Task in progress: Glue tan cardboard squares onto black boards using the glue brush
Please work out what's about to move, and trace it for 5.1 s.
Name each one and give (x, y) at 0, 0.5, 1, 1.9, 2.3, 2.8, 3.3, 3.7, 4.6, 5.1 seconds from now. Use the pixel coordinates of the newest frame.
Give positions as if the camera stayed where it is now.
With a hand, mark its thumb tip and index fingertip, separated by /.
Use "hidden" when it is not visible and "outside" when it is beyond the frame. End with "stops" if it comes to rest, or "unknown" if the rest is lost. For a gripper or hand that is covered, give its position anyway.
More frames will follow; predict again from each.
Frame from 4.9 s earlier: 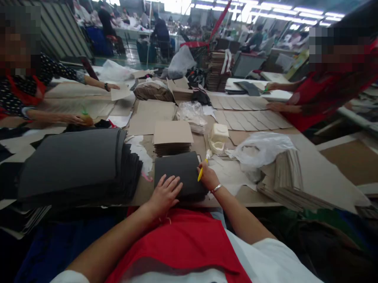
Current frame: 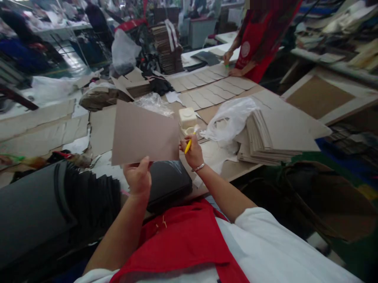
yellow glue brush: (190, 142) (182, 154) (176, 150) (179, 151) (179, 151) (177, 153) (175, 154) (162, 160) (166, 145) (168, 150)
tan cardboard square: (145, 135) (161, 176) (158, 170) (159, 170) (159, 169) (160, 171) stops
left hand: (146, 154)/(139, 146) (135, 181)/(138, 186) (135, 170)/(135, 177) (139, 171)/(139, 178) (138, 171)/(137, 178) unknown
right hand: (181, 141)/(184, 138) (178, 156)/(179, 155) (174, 153)/(173, 151) (174, 155)/(176, 153) (173, 156)/(176, 153) (172, 156)/(175, 154) (174, 157)/(175, 155) (162, 165)/(158, 163) (160, 141)/(160, 144) (163, 149)/(166, 151)

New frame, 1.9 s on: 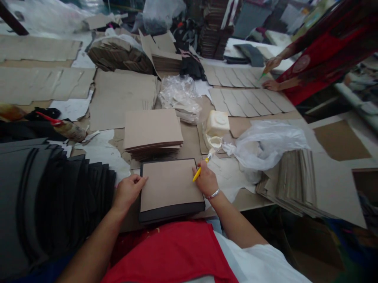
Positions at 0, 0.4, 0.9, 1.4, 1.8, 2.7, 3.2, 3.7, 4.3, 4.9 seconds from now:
yellow glue brush: (201, 167) (201, 167) (198, 168) (195, 168) (178, 171) (200, 167) (193, 165) (232, 168) (224, 175) (198, 175)
white paper strip: hidden hidden hidden hidden hidden hidden hidden hidden (218, 176) (167, 196)
right hand: (194, 169)/(197, 167) (192, 170)/(196, 167) (191, 171)/(194, 167) (194, 172)/(194, 168) (176, 178)/(172, 173) (197, 162)/(189, 158) (187, 162)/(188, 164) (227, 167)/(226, 164) (216, 173)/(217, 169) (189, 178)/(191, 173)

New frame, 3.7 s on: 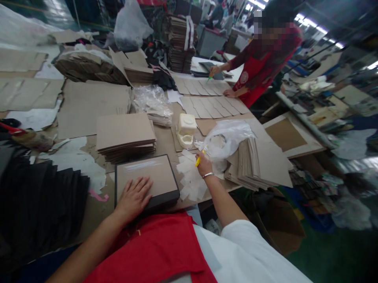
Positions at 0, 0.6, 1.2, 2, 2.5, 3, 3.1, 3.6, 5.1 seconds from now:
yellow glue brush: (200, 157) (192, 163) (169, 164) (162, 150) (168, 151) (165, 165) (170, 169) (112, 190) (200, 145)
black board: outside outside outside outside outside outside outside outside (146, 183)
white paper strip: hidden (180, 159) (134, 175) (130, 163) (134, 165) (126, 172) (126, 172) (126, 172) hidden
left hand: (148, 195)/(151, 182) (153, 185)/(150, 170) (127, 172)/(126, 175) (119, 167)/(120, 174) (123, 168)/(118, 161) (120, 197)/(114, 184) (98, 219)/(102, 205) outside (151, 203)/(154, 190)
right hand: (195, 157)/(195, 155) (185, 162)/(186, 158) (161, 168)/(163, 163) (155, 156)/(157, 151) (160, 157)/(162, 150) (169, 171)/(163, 166) (165, 172)/(160, 166) (99, 200)/(95, 192) (198, 141)/(195, 144)

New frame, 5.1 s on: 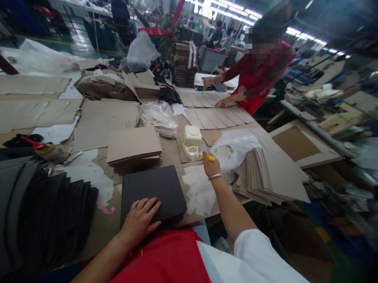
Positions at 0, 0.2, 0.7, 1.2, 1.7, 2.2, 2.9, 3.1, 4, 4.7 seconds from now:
yellow glue brush: (206, 157) (198, 149) (200, 156) (168, 148) (121, 137) (139, 123) (172, 134) (177, 131) (186, 170) (180, 176)
tan cardboard square: (134, 142) (134, 142) (134, 142) (134, 142) (134, 142) (134, 142) (134, 142) (132, 143) (150, 180) (151, 190)
left hand: (158, 218)/(160, 204) (158, 217)/(160, 204) (158, 219)/(160, 203) (152, 183)/(152, 171) (153, 164)/(147, 151) (154, 163)/(149, 150) (145, 154)/(142, 148) (142, 151)/(142, 150) (112, 200)/(119, 201) (123, 200)/(119, 213)
right hand: (203, 153)/(201, 155) (195, 148)/(195, 149) (196, 157)/(196, 155) unknown

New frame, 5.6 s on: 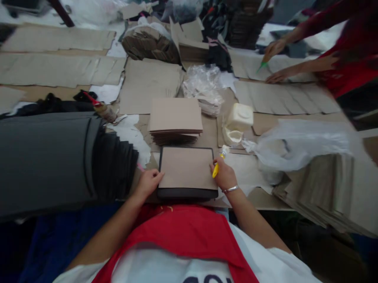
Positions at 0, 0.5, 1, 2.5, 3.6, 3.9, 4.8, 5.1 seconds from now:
yellow glue brush: (219, 163) (223, 156) (183, 148) (228, 168) (236, 157) (221, 153) (217, 153) (203, 157)
white paper strip: hidden hidden hidden (222, 167) (196, 162) (187, 154) (190, 154) (184, 153)
left hand: (164, 173)/(159, 182) (170, 175)/(178, 171) (188, 184)/(188, 168) (194, 185)/(202, 178) (186, 174)/(184, 172) (168, 153)/(165, 158) (183, 163)/(187, 156) (181, 174)/(175, 158)
right hand: (211, 165)/(213, 163) (211, 165)/(217, 159) (183, 135)/(174, 145) (221, 172)/(221, 169) (223, 156)/(232, 152) (211, 156)/(215, 150) (209, 158)/(209, 151) (204, 164)/(199, 158)

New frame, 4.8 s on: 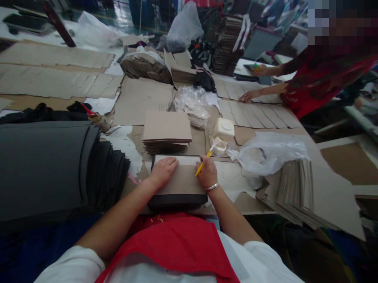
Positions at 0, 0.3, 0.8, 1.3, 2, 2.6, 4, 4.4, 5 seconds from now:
yellow glue brush: (205, 160) (193, 163) (194, 165) (169, 167) (209, 172) (185, 124) (225, 129) (220, 143) (214, 161)
black board: (40, 164) (40, 164) (16, 173) (97, 180) (178, 179) (181, 181) stops
tan cardboard square: (167, 126) (167, 126) (167, 126) (167, 126) (167, 126) (167, 126) (168, 126) (180, 130) (182, 172)
white paper strip: (181, 160) (175, 160) (171, 164) (171, 164) hidden hidden hidden hidden hidden
left hand: (175, 169)/(179, 163) (173, 180)/(168, 165) (69, 203)/(42, 177) (142, 216)/(149, 207) (175, 208)/(181, 193) (186, 158)/(184, 146) (176, 134)/(175, 134) (179, 150)/(173, 144) (157, 172)/(155, 180)
right hand: (198, 164)/(198, 158) (194, 170)/(189, 165) (183, 172)/(185, 162) (152, 176)/(161, 165) (202, 179)/(202, 171) (184, 119)/(180, 124) (220, 123)/(214, 124) unknown

